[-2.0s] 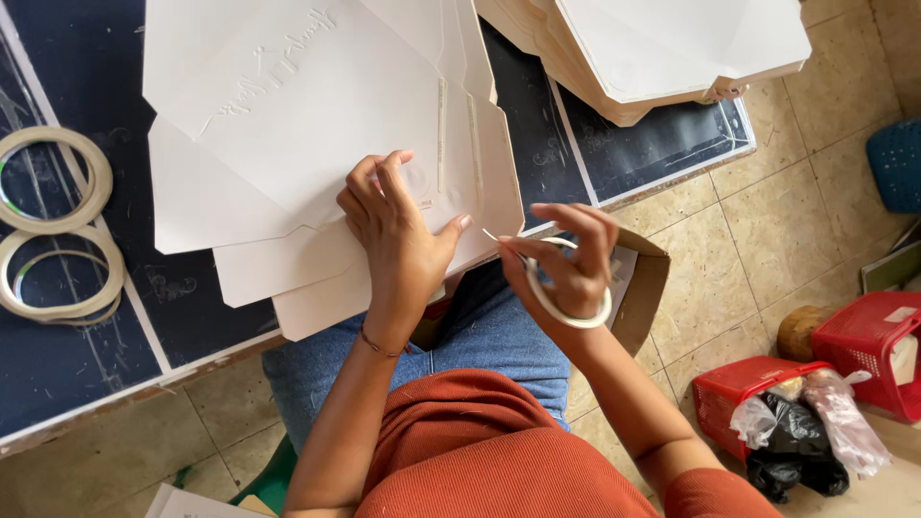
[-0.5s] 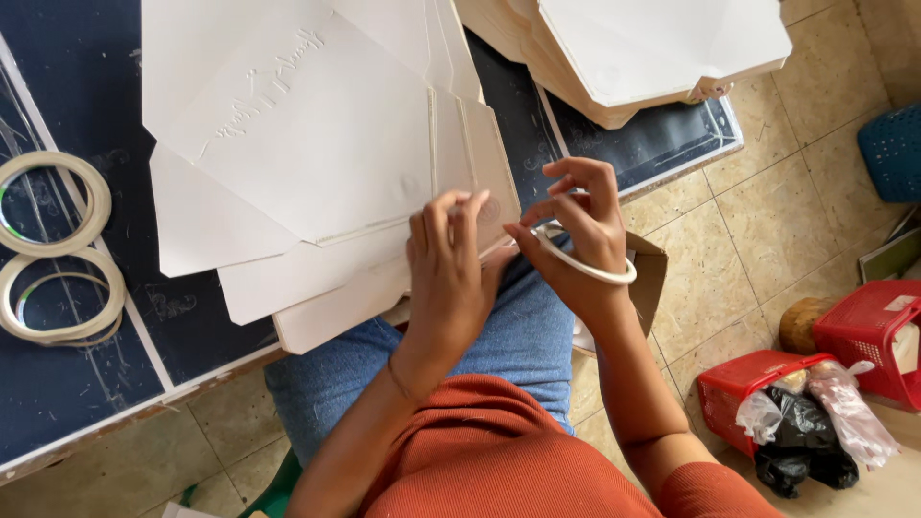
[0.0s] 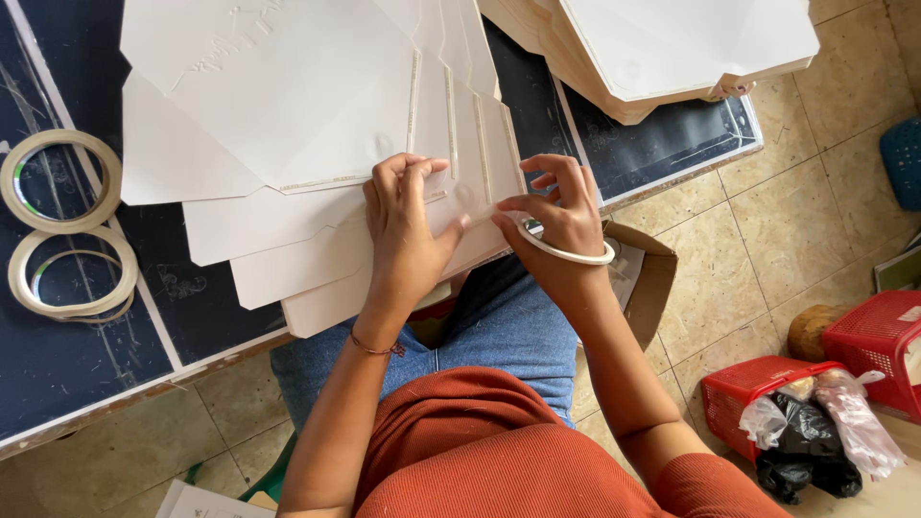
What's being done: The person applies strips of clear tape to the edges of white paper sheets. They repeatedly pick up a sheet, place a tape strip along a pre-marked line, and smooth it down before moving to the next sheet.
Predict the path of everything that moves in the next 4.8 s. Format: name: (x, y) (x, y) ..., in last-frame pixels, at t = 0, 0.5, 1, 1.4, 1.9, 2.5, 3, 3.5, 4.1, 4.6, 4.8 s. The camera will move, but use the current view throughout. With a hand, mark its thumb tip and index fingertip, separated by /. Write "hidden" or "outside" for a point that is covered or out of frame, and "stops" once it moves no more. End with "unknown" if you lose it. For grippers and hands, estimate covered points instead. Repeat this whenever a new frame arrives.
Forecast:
white tape roll: (566, 240) (575, 277) (504, 288) (593, 244) (592, 246) (558, 237) (565, 276) (505, 285) (591, 231) (573, 236) (559, 240)
white embossed paper sheet: (271, 79) (271, 79) (271, 79) (271, 79) (271, 79) (271, 79) (271, 79) (271, 79) (271, 79) (200, 40) (207, 45)
white paper sheet: (262, 224) (262, 224) (262, 224) (262, 224) (262, 224) (262, 224) (262, 224) (262, 224) (262, 224) (166, 137) (172, 133)
white paper sheet: (302, 268) (302, 268) (302, 268) (302, 268) (302, 268) (302, 268) (302, 268) (302, 268) (302, 268) (196, 187) (206, 187)
white paper sheet: (331, 304) (331, 304) (331, 304) (331, 304) (350, 295) (280, 265) (280, 265) (280, 265) (280, 265) (247, 228) (252, 227)
white paper sheet: hidden hidden hidden hidden hidden (315, 303) (315, 303) (315, 303) (315, 303) (285, 265) (296, 266)
left hand: (465, 228)/(442, 169) (476, 224)/(439, 169) (413, 281)/(379, 219) (429, 280)/(383, 220) (527, 254)/(507, 184) (463, 223)/(441, 148) (468, 221)/(441, 149) (426, 281)/(377, 203) (468, 259)/(442, 175) (445, 253)/(437, 166) (459, 223)/(442, 158)
right hand: (495, 209)/(507, 209) (514, 239)/(515, 239) (432, 272)/(442, 270) (516, 221)/(532, 222) (522, 219)/(539, 219) (487, 205)/(492, 201) (495, 240)/(502, 238) (433, 271)/(438, 270) (520, 221)/(538, 220) (496, 218)/(501, 209) (489, 214)/(494, 217)

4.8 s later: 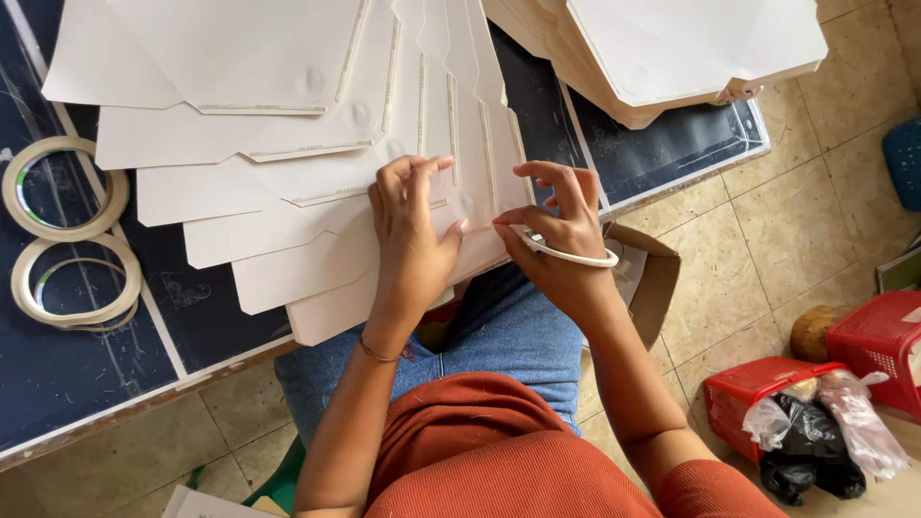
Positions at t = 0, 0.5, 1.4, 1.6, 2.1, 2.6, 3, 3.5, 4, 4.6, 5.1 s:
white tape roll: (567, 248) (583, 288) (577, 263) (611, 243) (616, 254) (567, 243) (572, 265) (519, 291) (571, 266) (599, 245) (552, 246)
white embossed paper sheet: (209, 46) (209, 46) (209, 46) (209, 46) (223, 35) (184, 49) stops
white paper sheet: (173, 137) (173, 137) (173, 137) (173, 137) (186, 142) (142, 101) stops
white paper sheet: (209, 191) (209, 191) (209, 191) (209, 191) (223, 199) (167, 145) stops
white paper sheet: (259, 232) (259, 232) (259, 232) (259, 232) (259, 241) (203, 187) stops
white paper sheet: (305, 272) (305, 272) (305, 272) (305, 272) (315, 279) (249, 231) stops
white paper sheet: (334, 309) (334, 309) (334, 309) (334, 309) (382, 314) (305, 281) stops
white paper sheet: hidden hidden hidden hidden hidden (328, 319) (328, 319) (328, 319) (328, 319) (365, 308) (299, 279)
left hand: (465, 229)/(448, 164) (481, 231)/(447, 160) (435, 291)/(398, 223) (434, 288)/(400, 224) (488, 246)/(499, 195) (472, 229)/(440, 154) (479, 226)/(441, 162) (429, 286)/(386, 209) (435, 290)/(387, 220) (533, 278)/(515, 186) (462, 231)/(448, 170)
right hand: (496, 221)/(501, 224) (513, 249)/(519, 248) (503, 242)/(517, 240) (533, 229)/(553, 230) (538, 221)/(553, 225) (500, 214)/(503, 217) (506, 229)/(512, 236) (444, 282)/(453, 278) (493, 249)/(509, 245) (530, 228)/(545, 223) (490, 226)/(500, 226)

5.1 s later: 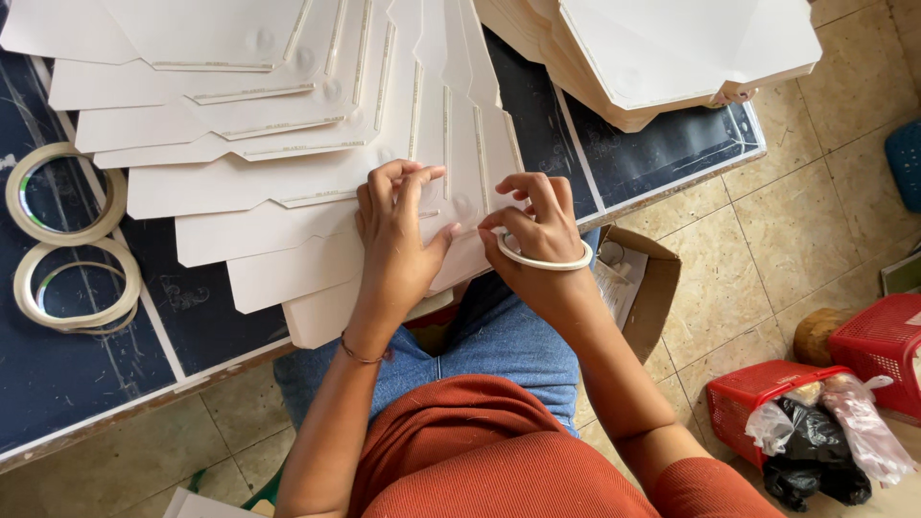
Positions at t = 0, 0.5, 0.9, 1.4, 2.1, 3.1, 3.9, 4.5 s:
white tape roll: (544, 249) (560, 269) (535, 297) (533, 291) (605, 256) (559, 269) (542, 291) (596, 250)
white embossed paper sheet: (158, 29) (158, 29) (158, 29) (158, 29) (169, 30) (171, 48) stops
white paper sheet: (122, 83) (122, 83) (122, 83) (122, 83) (126, 92) (101, 75) stops
white paper sheet: (147, 127) (147, 127) (147, 127) (147, 127) (152, 136) (123, 113) stops
white paper sheet: (163, 152) (163, 152) (163, 152) (163, 152) (163, 157) (139, 137) stops
white paper sheet: (199, 187) (199, 187) (199, 187) (199, 187) (203, 192) (163, 162) stops
white paper sheet: (247, 232) (247, 232) (247, 232) (247, 232) (249, 239) (184, 198) stops
white paper sheet: (298, 273) (298, 273) (298, 273) (298, 273) (305, 281) (248, 230) stops
white paper sheet: (324, 314) (324, 314) (324, 314) (324, 314) (353, 316) (296, 280) stops
white paper sheet: hidden hidden hidden hidden hidden (318, 320) (318, 320) (349, 316)
left hand: (456, 235)/(440, 175) (473, 234)/(437, 171) (433, 256)/(404, 190) (431, 294)/(394, 228) (534, 263)/(508, 194) (477, 227)/(431, 178) (432, 292)/(391, 241) (513, 251)/(473, 192)
right hand: (482, 230)/(492, 230) (498, 232)/(505, 237) (461, 280)/(470, 278) (465, 261)/(469, 258) (529, 223)/(544, 222) (500, 232)/(503, 234) (477, 261)/(480, 267) (530, 229)/(548, 227)

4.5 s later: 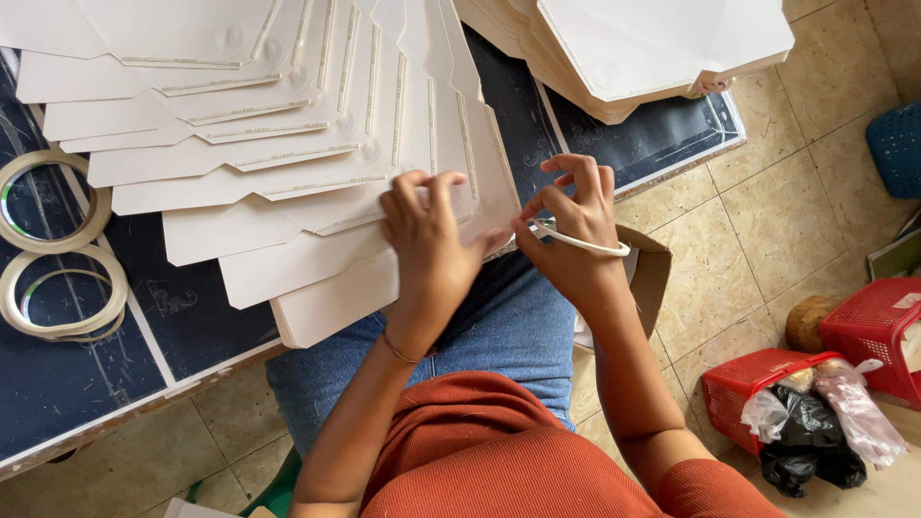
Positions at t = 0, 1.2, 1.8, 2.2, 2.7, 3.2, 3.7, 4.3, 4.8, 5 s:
white tape roll: (580, 237) (544, 273) (498, 292) (588, 235) (591, 234) (537, 240) (545, 270) (501, 292) (586, 231) (588, 235)
white embossed paper sheet: (144, 29) (144, 29) (144, 29) (144, 29) (153, 17) (162, 39) (162, 39) (162, 39) (162, 39) (154, 16)
white paper sheet: (91, 78) (91, 78) (91, 78) (91, 78) (68, 61) (58, 57) (58, 57) (58, 57) (58, 57) (52, 51)
white paper sheet: (114, 115) (114, 115) (114, 115) (114, 115) (91, 97) (80, 91) stops
white paper sheet: (131, 140) (131, 140) (131, 140) (131, 140) (109, 122) (98, 114) stops
white paper sheet: (157, 163) (157, 163) (157, 163) (157, 163) (130, 137) (113, 122) stops
white paper sheet: (183, 191) (183, 191) (183, 191) (183, 191) (146, 155) (126, 134) stops
white paper sheet: (235, 230) (235, 230) (235, 230) (235, 230) (166, 178) (144, 151) stops
white paper sheet: (292, 269) (292, 269) (292, 269) (292, 269) (201, 204) (164, 173) stops
white paper sheet: (334, 305) (262, 264) (262, 264) (262, 264) (261, 254) (212, 213) stops
white paper sheet: hidden (299, 315) (299, 315) (299, 315) (307, 301) (266, 263) (266, 263) (266, 263) (266, 263) (277, 261)
white paper sheet: hidden hidden hidden hidden hidden (303, 312) (303, 312) (303, 312) (303, 312) (333, 302)
left hand: (500, 243)/(458, 185) (439, 222)/(403, 165) (423, 286)/(371, 218) (433, 282)/(394, 207) (408, 238)/(427, 197) (450, 224)/(411, 150) (440, 223)/(400, 153) (417, 288)/(366, 210) (467, 260)/(438, 182) (534, 258)/(496, 184)
right hand: (515, 220)/(532, 217) (472, 248)/(473, 239) (428, 267)/(435, 270) (515, 216)/(533, 219) (512, 203)/(524, 200) (474, 211)/(481, 215) (468, 250)/(473, 244) (435, 267)/(441, 254) (512, 221)/(533, 220) (511, 213)/(531, 211)

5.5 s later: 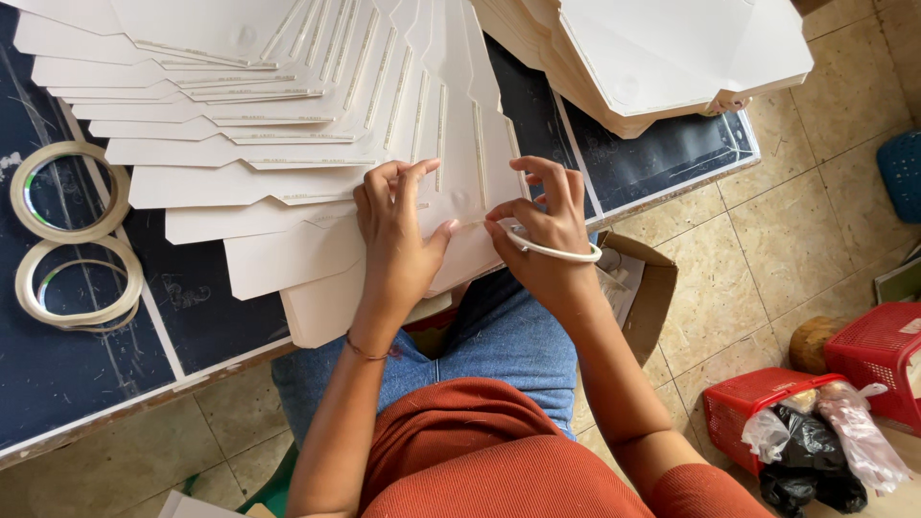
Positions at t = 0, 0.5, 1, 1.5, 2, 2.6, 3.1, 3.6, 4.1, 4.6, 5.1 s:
white tape roll: (554, 245) (560, 280) (507, 302) (600, 246) (608, 256) (563, 252) (572, 292) (512, 301) (601, 251) (597, 251) (555, 251)
white embossed paper sheet: (187, 24) (187, 24) (187, 24) (187, 24) (201, 25) (197, 43) (197, 43) (197, 43) (197, 43) (186, 25) (192, 44)
white paper sheet: (79, 40) (79, 40) (79, 40) (79, 40) (105, 46) (97, 52) (97, 52) (97, 52) (97, 52) (89, 40) (86, 43)
white paper sheet: (129, 101) (129, 101) (129, 101) (129, 101) (135, 103) (128, 102) (128, 102) (128, 102) (128, 102) (121, 99) (110, 89)
white paper sheet: (141, 111) (141, 111) (141, 111) (141, 111) (143, 113) (136, 113) (136, 113) (136, 113) (136, 113) (129, 109) (117, 99)
white paper sheet: (158, 129) (158, 129) (158, 129) (158, 129) (159, 130) (151, 131) (151, 131) (151, 131) (151, 131) (145, 127) (131, 116)
white paper sheet: (176, 151) (176, 151) (176, 151) (176, 151) (175, 153) (166, 153) (166, 153) (166, 153) (166, 153) (161, 149) (147, 137)
white paper sheet: (199, 186) (199, 186) (199, 186) (199, 186) (199, 186) (176, 171) (176, 171) (176, 171) (176, 171) (169, 167) (154, 155)
white paper sheet: (236, 220) (236, 220) (236, 220) (236, 220) (235, 223) (192, 184) (192, 184) (192, 184) (192, 184) (185, 181) (170, 169)
white paper sheet: (295, 259) (295, 259) (295, 259) (295, 259) (298, 262) (243, 219) (243, 219) (243, 219) (243, 219) (218, 210) (185, 181)
white paper sheet: (322, 309) (322, 309) (322, 309) (322, 309) (354, 307) (294, 268) (294, 268) (294, 268) (294, 268) (284, 253) (239, 220)
white paper sheet: hidden hidden hidden hidden hidden (323, 317) (323, 317) (323, 317) (323, 317) (321, 304) (287, 272)
left hand: (453, 230)/(434, 162) (470, 228)/(431, 157) (428, 290)/(388, 221) (431, 294)/(392, 227) (515, 265)/(508, 206) (470, 235)/(445, 166) (477, 237)/(450, 168) (432, 292)/(392, 218) (450, 283)/(421, 204) (411, 239)/(429, 206) (466, 231)/(437, 172)
right hand: (490, 220)/(496, 220) (492, 251)/(497, 249) (436, 284)/(446, 285) (529, 238)/(545, 236) (534, 222)/(548, 222) (497, 216)/(501, 210) (498, 256)/(505, 254) (438, 285)/(448, 285) (528, 228)/(548, 233) (519, 218)/(534, 217) (489, 220)/(497, 224)

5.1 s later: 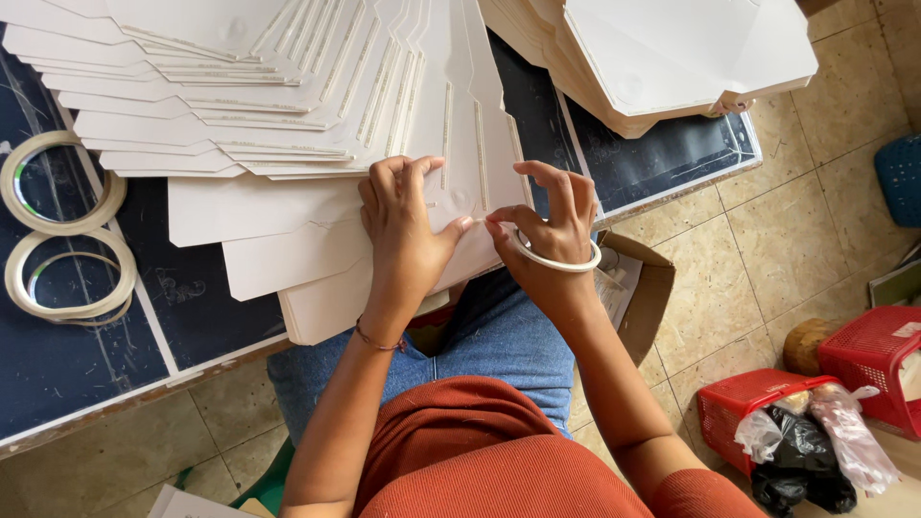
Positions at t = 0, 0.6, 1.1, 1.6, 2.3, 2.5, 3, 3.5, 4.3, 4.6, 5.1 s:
white tape roll: (557, 249) (514, 298) (540, 288) (592, 249) (559, 244) (567, 249) (532, 294) (545, 283) (614, 259) (563, 243) (553, 268)
white paper sheet: (112, 88) (112, 88) (112, 88) (112, 88) (112, 88) (112, 88) (112, 88) (112, 88) (108, 80) (102, 70) (102, 70)
white paper sheet: (128, 105) (128, 105) (128, 105) (128, 105) (128, 105) (128, 105) (128, 105) (128, 105) (120, 99) (117, 89) (117, 89)
white paper sheet: (145, 127) (145, 127) (145, 127) (145, 127) (145, 127) (145, 127) (145, 127) (145, 127) (135, 122) (131, 111) (131, 111)
white paper sheet: (153, 145) (153, 145) (153, 145) (153, 145) (153, 145) (153, 145) (153, 145) (153, 145) (142, 139) (141, 128) (141, 128)
white paper sheet: (170, 161) (170, 161) (170, 161) (170, 161) (170, 161) (170, 161) (170, 161) (170, 161) (158, 153) (155, 143) (155, 143)
white paper sheet: (184, 173) (184, 173) (184, 173) (184, 173) (184, 173) (184, 173) (184, 173) (184, 173) (172, 165) (170, 157) (170, 157)
white paper sheet: (242, 209) (242, 209) (242, 209) (242, 209) (242, 209) (242, 209) (242, 209) (242, 209) (195, 184) (207, 183) (207, 183)
white paper sheet: (295, 258) (295, 258) (295, 258) (295, 258) (295, 258) (295, 258) (295, 258) (295, 258) (235, 219) (242, 217) (242, 217)
white paper sheet: (325, 307) (325, 307) (325, 307) (351, 306) (293, 266) (293, 266) (293, 266) (293, 266) (298, 262) (290, 260) (290, 260)
white paper sheet: hidden hidden hidden hidden (319, 314) (319, 314) (319, 314) (319, 314) (340, 309) (318, 310) (318, 310)
left hand: (467, 227)/(439, 166) (427, 270)/(393, 195) (430, 292)/(385, 224) (501, 256)/(472, 194) (463, 232)/(443, 170) (475, 230)/(443, 173) (441, 242)/(417, 182) (430, 286)/(390, 229) (439, 251)/(454, 211) (444, 258)/(409, 167) (474, 228)/(434, 148)
right hand: (490, 217)/(499, 221) (442, 283)/(451, 277) (473, 264)/(480, 262) (531, 228)/(549, 230) (495, 213)/(503, 219) (504, 214)/(510, 217) (457, 284)/(464, 280) (480, 253)/(480, 251) (534, 218)/(556, 222) (494, 215)/(505, 216) (496, 229)/(500, 236)

